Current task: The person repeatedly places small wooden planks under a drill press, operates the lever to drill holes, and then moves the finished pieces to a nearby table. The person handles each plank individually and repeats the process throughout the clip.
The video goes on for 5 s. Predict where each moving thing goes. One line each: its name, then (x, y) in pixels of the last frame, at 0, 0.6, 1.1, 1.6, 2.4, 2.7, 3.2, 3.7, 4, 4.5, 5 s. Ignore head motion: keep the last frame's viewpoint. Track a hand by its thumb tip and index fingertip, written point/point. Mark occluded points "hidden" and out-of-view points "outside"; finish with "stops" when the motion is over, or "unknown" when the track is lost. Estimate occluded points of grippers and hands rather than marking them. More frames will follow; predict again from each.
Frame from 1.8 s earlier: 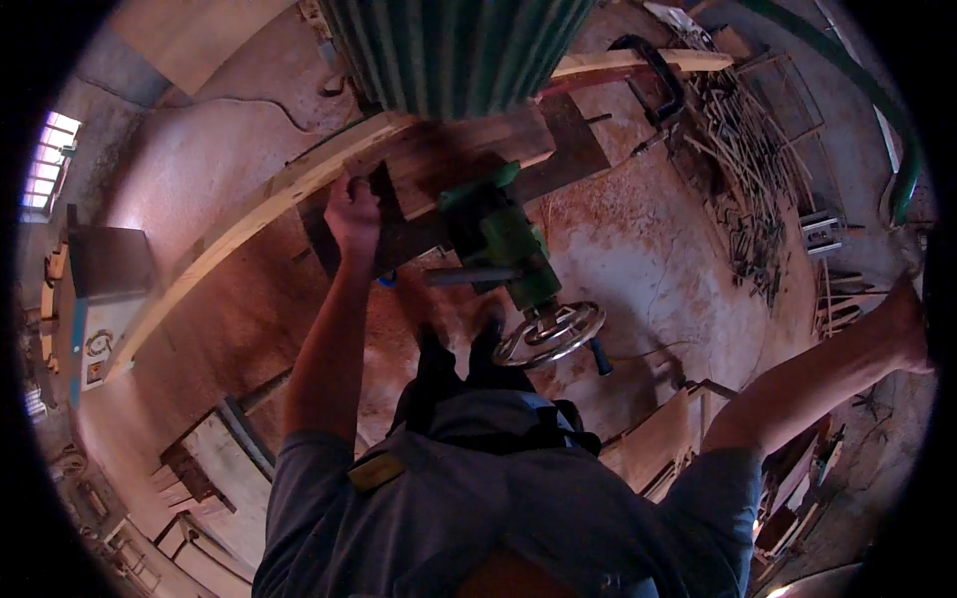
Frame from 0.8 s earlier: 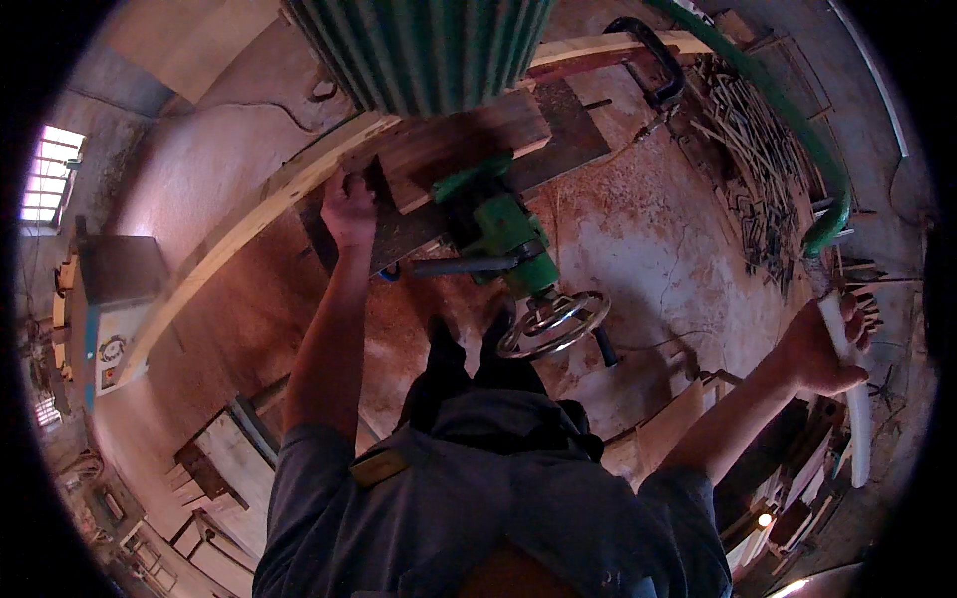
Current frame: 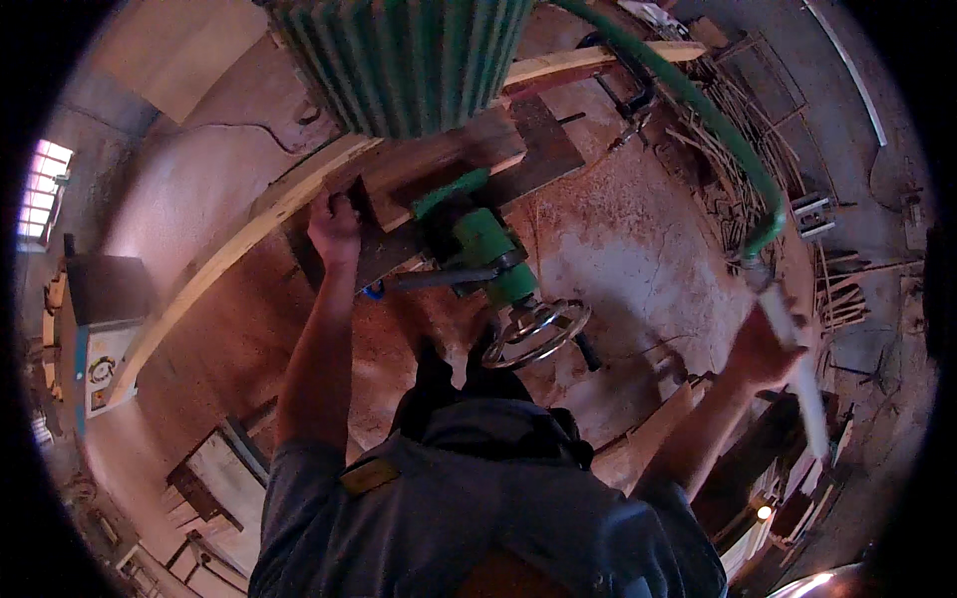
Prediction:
small wooden plank with holes: (411, 144) (406, 142) (415, 141) (344, 192) (297, 384) (301, 470) (363, 596) stops
dark metal vise clamp lever: (443, 278) (443, 278) (552, 243) (550, 231) stops
left hand: (337, 197)/(334, 185) (343, 199)/(337, 190) (336, 188)/(345, 187) (261, 241)/(273, 234) (269, 448)/(267, 433) (325, 468)/(323, 463) (364, 594)/(370, 595) (361, 590)/outside (272, 535)/(271, 542) (238, 508)/(235, 516) (265, 528)/(262, 520)
right hand: (811, 359)/(809, 321) (622, 114)/(587, 90) (587, 171)/(578, 191) (626, 223)/(618, 223) (368, 396)/(357, 376) (369, 459)/(356, 446) (360, 415)/(360, 404) (319, 427)/(322, 415) (331, 431)/(333, 424) (364, 435)/(367, 422) (315, 470)/(297, 453)

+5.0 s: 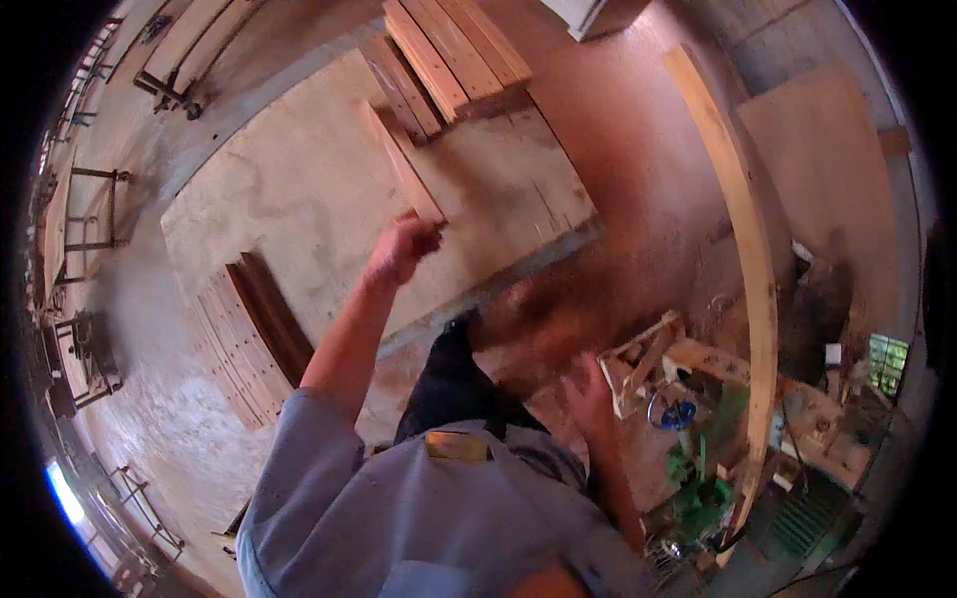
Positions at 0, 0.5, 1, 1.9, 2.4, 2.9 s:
small wooden plank with holes: (404, 167) (589, 354) (678, 474) (735, 380) (743, 434) (741, 454)
left hand: (428, 228)/(436, 221) (576, 376)/(578, 363) (690, 407)/(692, 404) (736, 333)/(736, 330) (745, 401)/(736, 394) (745, 419)/(734, 410)
right hand: (566, 380)/(582, 356) (612, 408)/(618, 396) (675, 511)/(680, 500) (655, 566)/(651, 560) (662, 567)/(660, 560) (680, 544)/(678, 533)

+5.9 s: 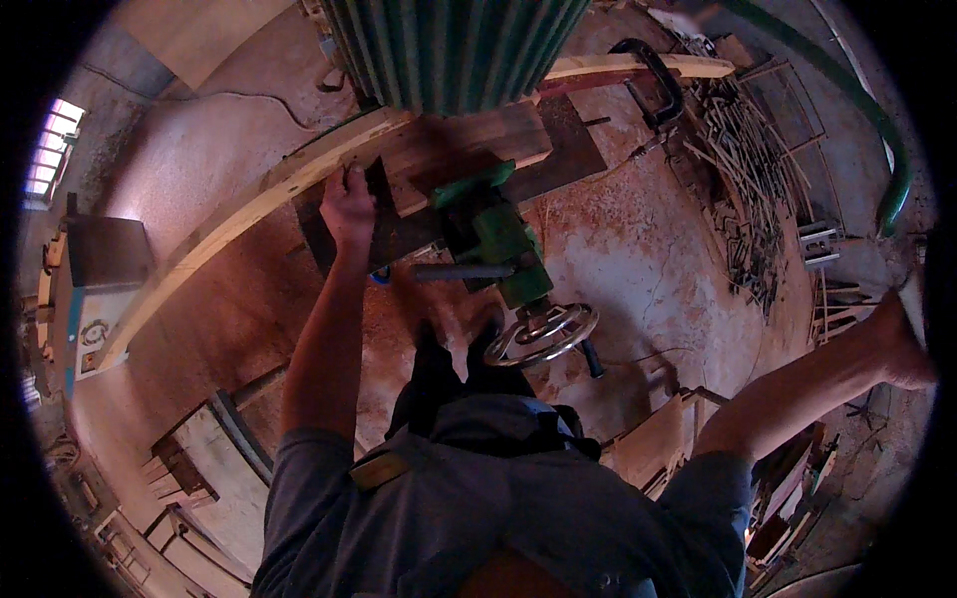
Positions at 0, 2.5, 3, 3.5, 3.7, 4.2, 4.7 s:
small wooden plank with holes: (431, 127) (435, 124) (428, 128) (259, 246) (252, 330) (289, 454) (327, 573)
dark metal vise clamp lever: (461, 272) (456, 276) (576, 237) hidden hidden hidden hidden
left hand: (354, 169)/(352, 168) (362, 158)/(362, 164) (345, 166)/(354, 165) (178, 302)/(187, 283) (182, 386)/(179, 364) (309, 472)/(301, 448) (329, 573)/(334, 575)

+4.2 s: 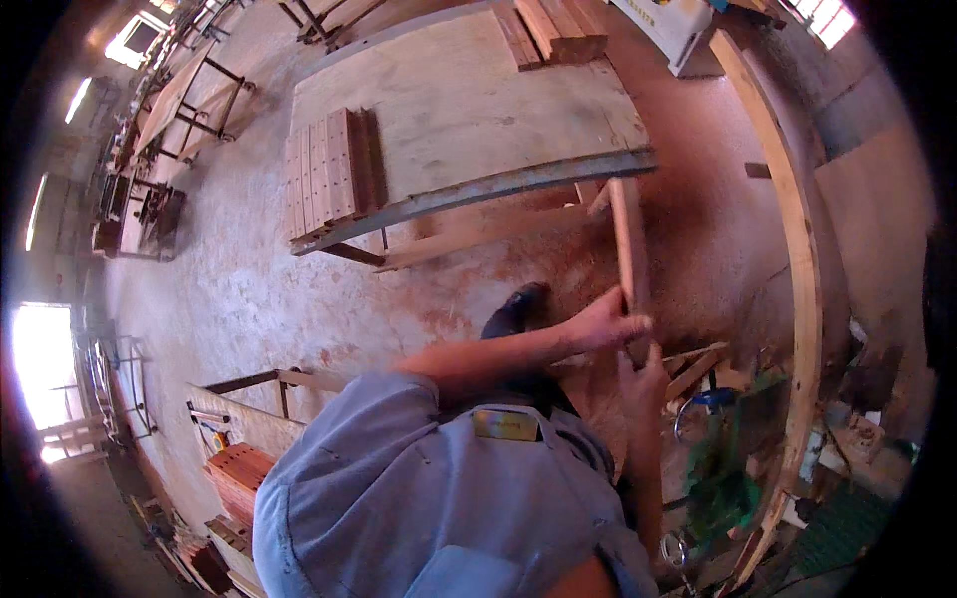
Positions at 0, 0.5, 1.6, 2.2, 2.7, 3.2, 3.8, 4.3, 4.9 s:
small wooden plank with holes: (632, 266) (371, 155) (358, 165) (358, 165) (358, 165) (358, 165) hidden hidden hidden
small wooden plank with holes: (511, 37) (511, 37) (502, 27) (475, 73) (464, 114) (589, 169) (717, 433) (789, 379) (781, 427)
small wooden plank with holes: (523, 36) (523, 36) (514, 26) (488, 74) (491, 110) stops
left hand: (647, 316)/(644, 295) (377, 162)/(367, 164) (535, 65)/(508, 57) (493, 134)/(474, 111) (465, 166)/(451, 153) (583, 219)/(588, 215) (720, 293)/(725, 303) (781, 294)/(781, 299) (784, 357)/(778, 358)
right hand: (623, 352)/(644, 336) (613, 312)/(622, 309) (599, 328)/(603, 332) (597, 319)/(601, 322) (604, 306)/(607, 309) (583, 287)/(619, 250) (677, 494)/(688, 486) (666, 585)/(665, 576) (649, 578)/(647, 571)

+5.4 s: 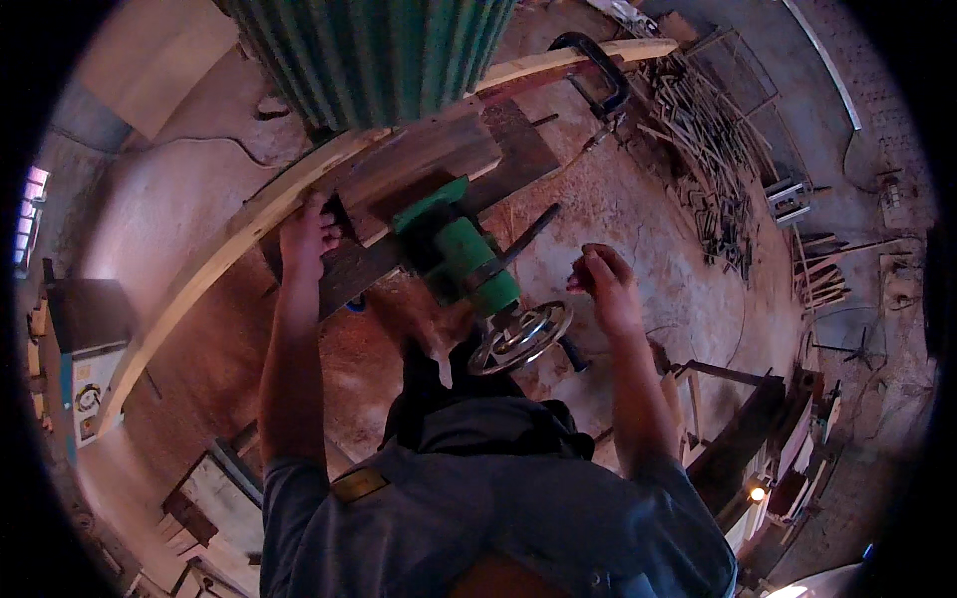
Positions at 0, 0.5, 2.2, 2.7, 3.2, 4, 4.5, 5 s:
small wooden plank with holes: (396, 144) (370, 156) (380, 153) stops
green drill press lever with white handle: hidden hidden hidden hidden (849, 179) (763, 232) (717, 242) hidden
dark metal vise clamp lever: (531, 235) (475, 248) (414, 295) stops
left hand: (320, 193)/(323, 202) (319, 203)/(323, 208) (311, 206)/(309, 202) (312, 207)/(314, 206) (312, 209)/(309, 204) (309, 209)/(306, 202) (309, 204)/(312, 202) (318, 193)/(319, 198)
right hand: (595, 253)/(584, 251) (463, 238)/(484, 229) unknown

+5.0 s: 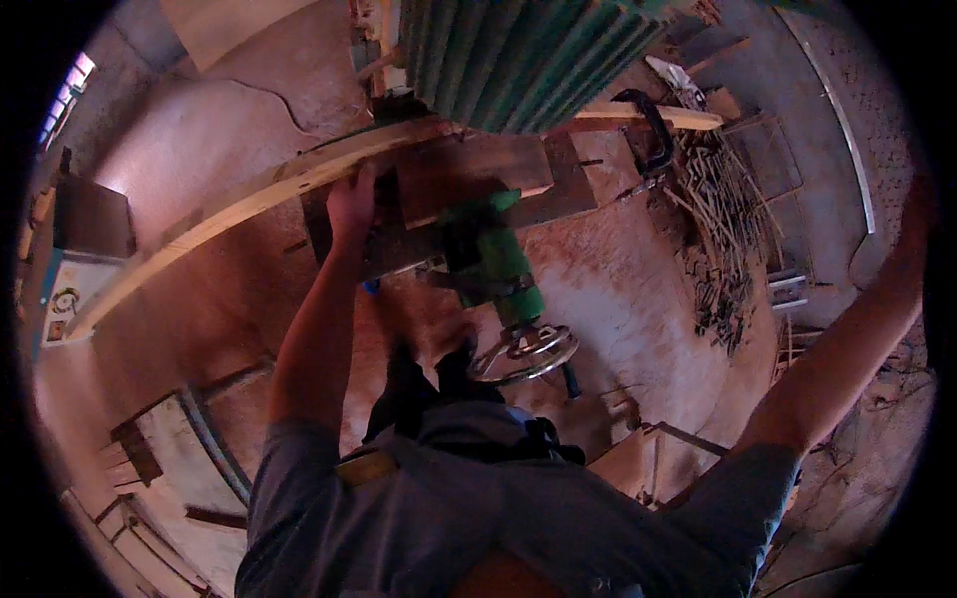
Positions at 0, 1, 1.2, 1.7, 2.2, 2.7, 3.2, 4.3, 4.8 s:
small wooden plank with holes: (437, 147) (381, 170) (273, 214) (286, 418) (269, 516) outside outside outside hidden
small wooden plank with holes: (217, 520) (217, 520) (217, 520) (217, 520) (217, 520) (217, 520) (217, 520) (256, 478) (340, 380)
left hand: (369, 168)/(366, 174) (289, 199)/(302, 194) (188, 254)/(196, 242) (225, 442)/(221, 417) (274, 504)/(273, 500) outside outside (193, 495)/(196, 479) (207, 422)/(218, 410)

